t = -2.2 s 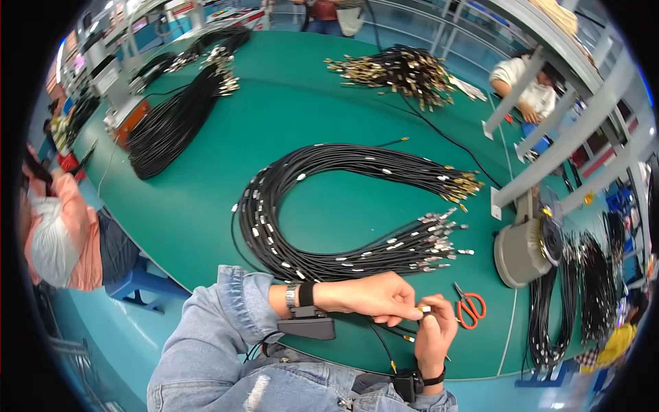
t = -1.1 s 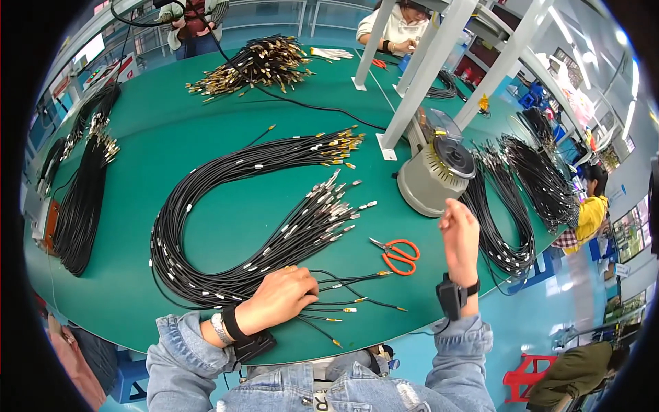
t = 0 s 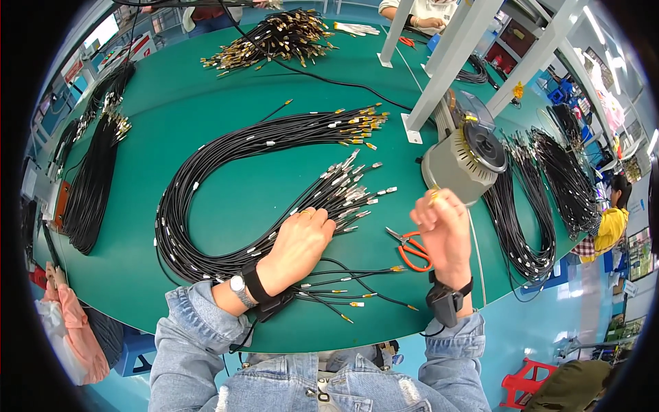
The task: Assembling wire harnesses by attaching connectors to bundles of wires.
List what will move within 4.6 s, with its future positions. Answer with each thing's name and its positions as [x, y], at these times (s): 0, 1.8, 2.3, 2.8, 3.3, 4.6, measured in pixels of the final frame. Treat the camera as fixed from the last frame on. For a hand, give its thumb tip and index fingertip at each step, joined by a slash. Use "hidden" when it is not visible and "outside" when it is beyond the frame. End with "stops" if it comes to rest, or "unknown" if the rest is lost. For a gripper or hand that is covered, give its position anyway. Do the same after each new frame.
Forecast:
black cable with metal connector: [338, 231] [348, 254] [349, 252] [349, 254] [350, 257] [370, 257]
piece of yellow tape: [433, 196] [357, 253] [357, 253] [358, 255] [358, 257] [376, 257]
left hand: [324, 240]/[325, 231] [347, 258]/[346, 258] unknown
right hand: [440, 197]/[436, 209] [358, 259]/[362, 266] [357, 261]/[361, 267] [358, 261]/[361, 266] [356, 262]/[359, 268] [385, 252]/[382, 258]

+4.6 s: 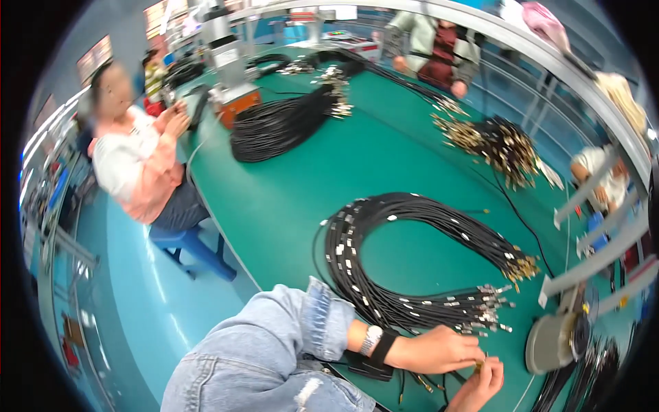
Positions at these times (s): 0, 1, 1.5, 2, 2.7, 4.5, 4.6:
black cable with metal connector: [476, 363] [483, 352] [488, 351] [457, 334] [455, 339] [437, 363] [438, 363]
piece of yellow tape: [480, 365] [486, 356] [491, 354] [477, 341] [472, 347] [450, 366] [450, 366]
left hand: [474, 364]/[481, 355] [477, 358]/[480, 353] [480, 360]/[482, 356] [473, 349]/[479, 341] [468, 348]/[470, 343] [465, 365]/[447, 376] [464, 365]/[446, 376]
right hand: [484, 366]/[480, 368] [492, 357]/[487, 361] [494, 358]/[488, 361] [487, 362]/[485, 356] [473, 359]/[474, 357] [467, 368]/[468, 365] [469, 368]/[468, 366]

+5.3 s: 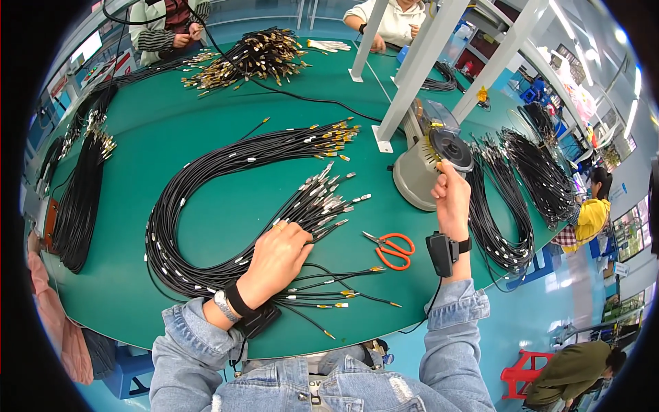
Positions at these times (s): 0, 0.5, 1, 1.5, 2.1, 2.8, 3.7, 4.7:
black cable with metal connector: [325, 233] [324, 237] [341, 244] [350, 259] [351, 271] stops
piece of yellow tape: [439, 165] [440, 177] [382, 247] [367, 270] [359, 271] stops
left hand: [310, 249]/[307, 243] [301, 251]/[300, 249] [333, 255]/[328, 243] [348, 264]/[346, 258] [340, 274]/[345, 267] [334, 279]/[346, 271] [336, 272]/[355, 263] [348, 272]/[345, 269]
right hand: [446, 164]/[438, 166] [447, 177]/[440, 181] [386, 248]/[384, 255] [368, 275]/[365, 280] [360, 276]/[359, 282] [360, 276]/[360, 283] [359, 280]/[356, 277] [358, 278]/[356, 275]

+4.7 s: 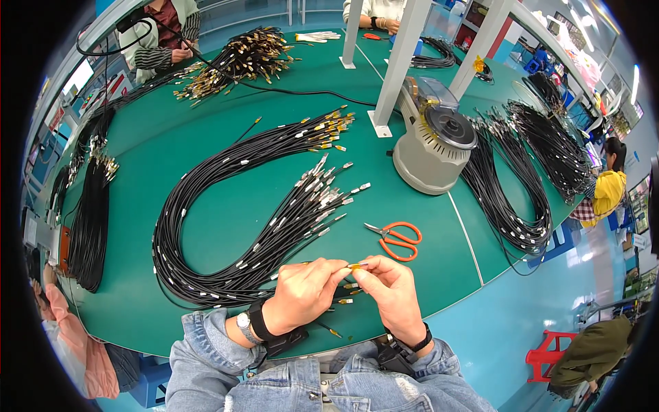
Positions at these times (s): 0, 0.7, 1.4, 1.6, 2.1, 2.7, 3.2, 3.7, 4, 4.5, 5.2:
black cable with metal connector: [347, 268] [344, 265] [336, 252] [339, 255] [342, 263] [341, 266] [359, 275] [336, 302] stops
black cable with metal connector: hidden hidden hidden hidden hidden hidden hidden [323, 228] [323, 228] [314, 251] [325, 257]
piece of yellow tape: [355, 267] [352, 263] [343, 252] [346, 254] [348, 261] [347, 261] [354, 285] [360, 302] [367, 301] [367, 301] hidden
piece of yellow tape: hidden hidden hidden hidden hidden hidden hidden [437, 139] [432, 138] [441, 141] [346, 268]
left hand: [345, 270]/[342, 267] [343, 267]/[338, 268] [332, 252]/[328, 259] [334, 255]/[330, 262] [338, 258]/[342, 284] [339, 254]/[343, 283] [357, 280]/[360, 287] [322, 316]/[327, 301] [303, 280]/[305, 267] [296, 266]/[294, 257] [326, 262]/[324, 258]
right hand: [357, 274]/[355, 272] [353, 270]/[351, 266] [347, 270]/[349, 252] [346, 265]/[347, 254] [351, 264]/[350, 259] [358, 254]/[354, 257] [370, 269]/[366, 269] [445, 143]/[435, 144] [439, 136]/[434, 139] [448, 143]/[440, 141] [346, 273]/[346, 273]

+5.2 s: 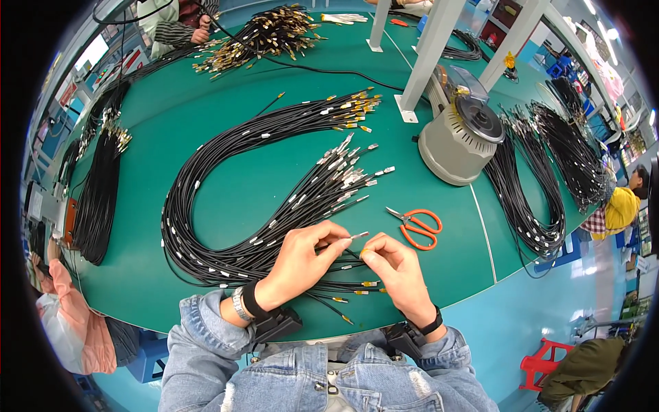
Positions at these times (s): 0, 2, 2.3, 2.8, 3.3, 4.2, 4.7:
black cable with metal connector: [345, 239] [348, 251] [348, 251] [354, 254] [351, 251] [346, 246] [345, 251]
piece of yellow tape: [366, 251] [358, 250] [358, 249] [358, 254] [356, 251] stops
left hand: [345, 244]/[343, 239] [347, 254]/[348, 248] [347, 254]/[348, 248] [343, 260]/[353, 252] [332, 252]/[352, 242] [342, 249]/[344, 242] [342, 253]/[342, 253]

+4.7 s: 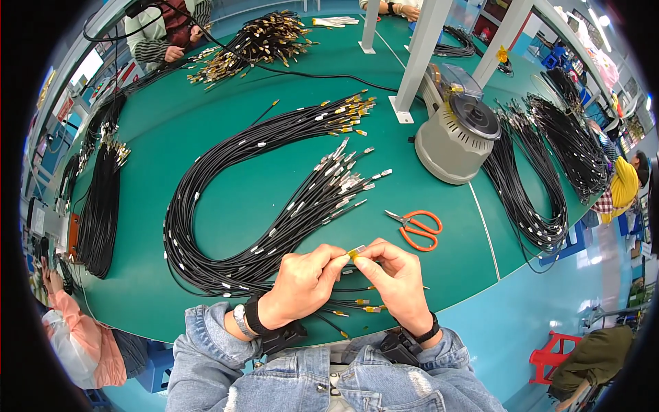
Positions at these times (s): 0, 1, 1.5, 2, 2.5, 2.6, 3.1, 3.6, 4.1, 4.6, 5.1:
black cable with metal connector: [345, 256] [348, 260] [347, 263] [347, 260] [343, 277] [345, 284] [352, 289] [352, 289] [352, 289] [352, 289] hidden
black cable with metal connector: hidden hidden hidden hidden hidden hidden [343, 213] [337, 216] [348, 218] [376, 250] [376, 259]
piece of yellow tape: [353, 254] [356, 257] [354, 259] [354, 256] [348, 276] [354, 283] [370, 289] [370, 289] [370, 289] [370, 289] hidden
piece of yellow tape: hidden hidden hidden hidden hidden hidden [457, 119] [461, 119] [425, 215] [398, 267] [383, 262]
left hand: [343, 259]/[343, 259] [345, 260]/[344, 266] [346, 258]/[349, 280] [347, 255]/[348, 279] [341, 272]/[338, 295] [342, 282]/[340, 301] [347, 259]/[345, 252] [315, 234]/[316, 226] [322, 237]/[317, 232] [373, 260]/[376, 246] [361, 265]/[376, 254]
right hand: [358, 262]/[357, 260] [359, 265]/[359, 262] [359, 268]/[359, 260] [356, 264]/[360, 247] [354, 272]/[353, 265] [368, 257]/[366, 249] [461, 124]/[452, 123] [468, 120]/[461, 118] [433, 223]/[423, 222] [395, 272]/[393, 276] [385, 268]/[382, 273]

